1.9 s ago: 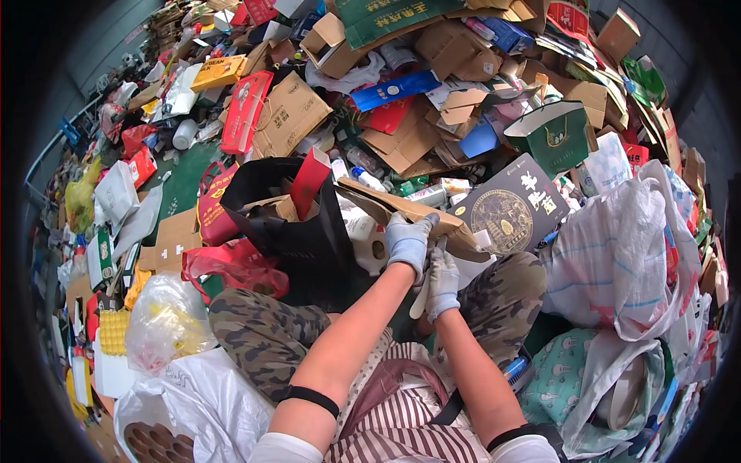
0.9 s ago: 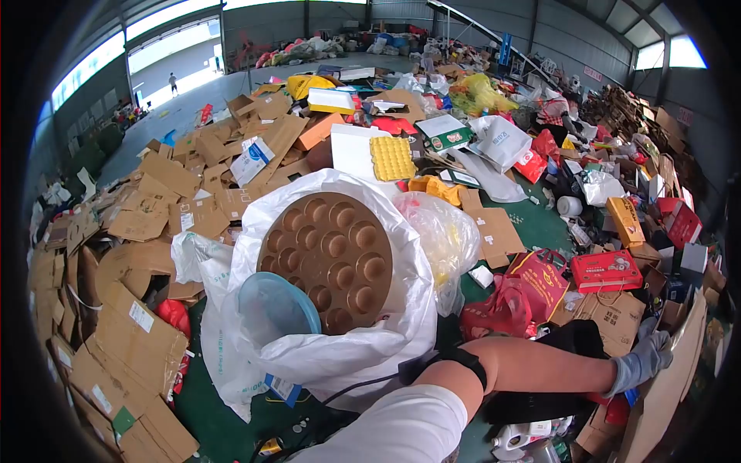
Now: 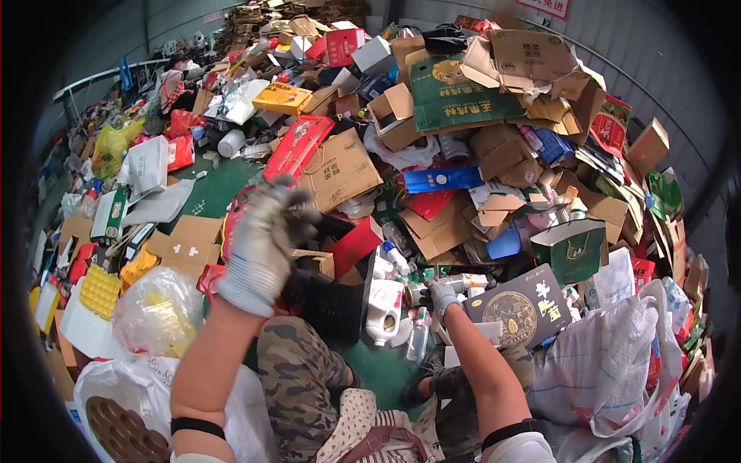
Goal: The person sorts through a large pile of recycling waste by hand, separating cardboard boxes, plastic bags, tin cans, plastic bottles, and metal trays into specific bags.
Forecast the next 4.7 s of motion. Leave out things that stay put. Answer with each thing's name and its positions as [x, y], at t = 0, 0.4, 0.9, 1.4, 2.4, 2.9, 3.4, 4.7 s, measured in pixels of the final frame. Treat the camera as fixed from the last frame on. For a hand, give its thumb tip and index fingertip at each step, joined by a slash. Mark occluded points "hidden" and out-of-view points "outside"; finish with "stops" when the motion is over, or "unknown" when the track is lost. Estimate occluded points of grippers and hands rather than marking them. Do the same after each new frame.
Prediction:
flattened plain cardboard box: [440, 229] [440, 229] [443, 231] [432, 308] hidden hidden hidden hidden
black VSARNNI paper bag: [332, 284] [332, 284] [332, 284] [332, 284] [332, 284] [325, 277] [265, 261] [261, 261]
brown printed cardboard box with loose tape: [533, 60] [533, 60] [533, 60] [533, 60] [533, 60] [533, 60] [533, 60] [482, 305]
small knife with pale handle: hidden hidden hidden [475, 412] [453, 339] [452, 305] [447, 300] hidden
left hand: [271, 199]/[282, 184] [406, 268]/[411, 273] [402, 259]/[401, 261] [385, 259]/[411, 272] unknown
right hand: [424, 279]/[423, 286] [445, 258]/[441, 265] [449, 256]/[449, 259] [485, 367]/[473, 357] [439, 307]/[431, 316] [440, 278]/[436, 283] [425, 285]/[423, 292] [577, 295]/[574, 292]

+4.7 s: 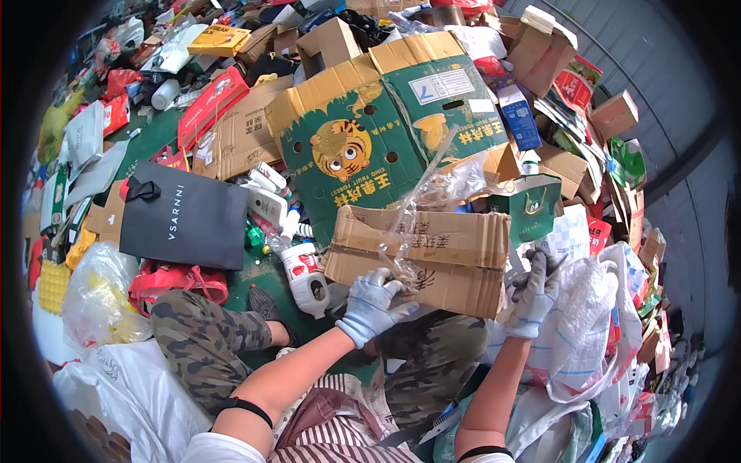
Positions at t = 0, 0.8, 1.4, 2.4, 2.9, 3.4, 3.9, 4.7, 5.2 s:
brown printed cardboard box with loose tape: [419, 259] [424, 271] [438, 280] [416, 274] [404, 264] [402, 272] [325, 293] [317, 292] [331, 298]
small knife with pale handle: hidden [474, 333] [453, 329] [458, 314] [461, 307] [513, 203] [343, 247] hidden hidden
left hand: [412, 301]/[400, 289] [404, 266]/[460, 230] [383, 287]/[431, 248] [387, 284]/[432, 243] [396, 274]/[428, 214] [400, 241]/[434, 167] [298, 216]/[288, 194] [287, 218]/[279, 204] [307, 216]/[300, 208]
right hand: [537, 256]/[533, 251] [499, 298]/[460, 288] [452, 302]/[441, 307] [436, 305]/[431, 309] [442, 302]/[456, 287] [502, 224]/[502, 199] [347, 233]/[352, 232] [303, 207]/[314, 205] [335, 243]/[342, 232]

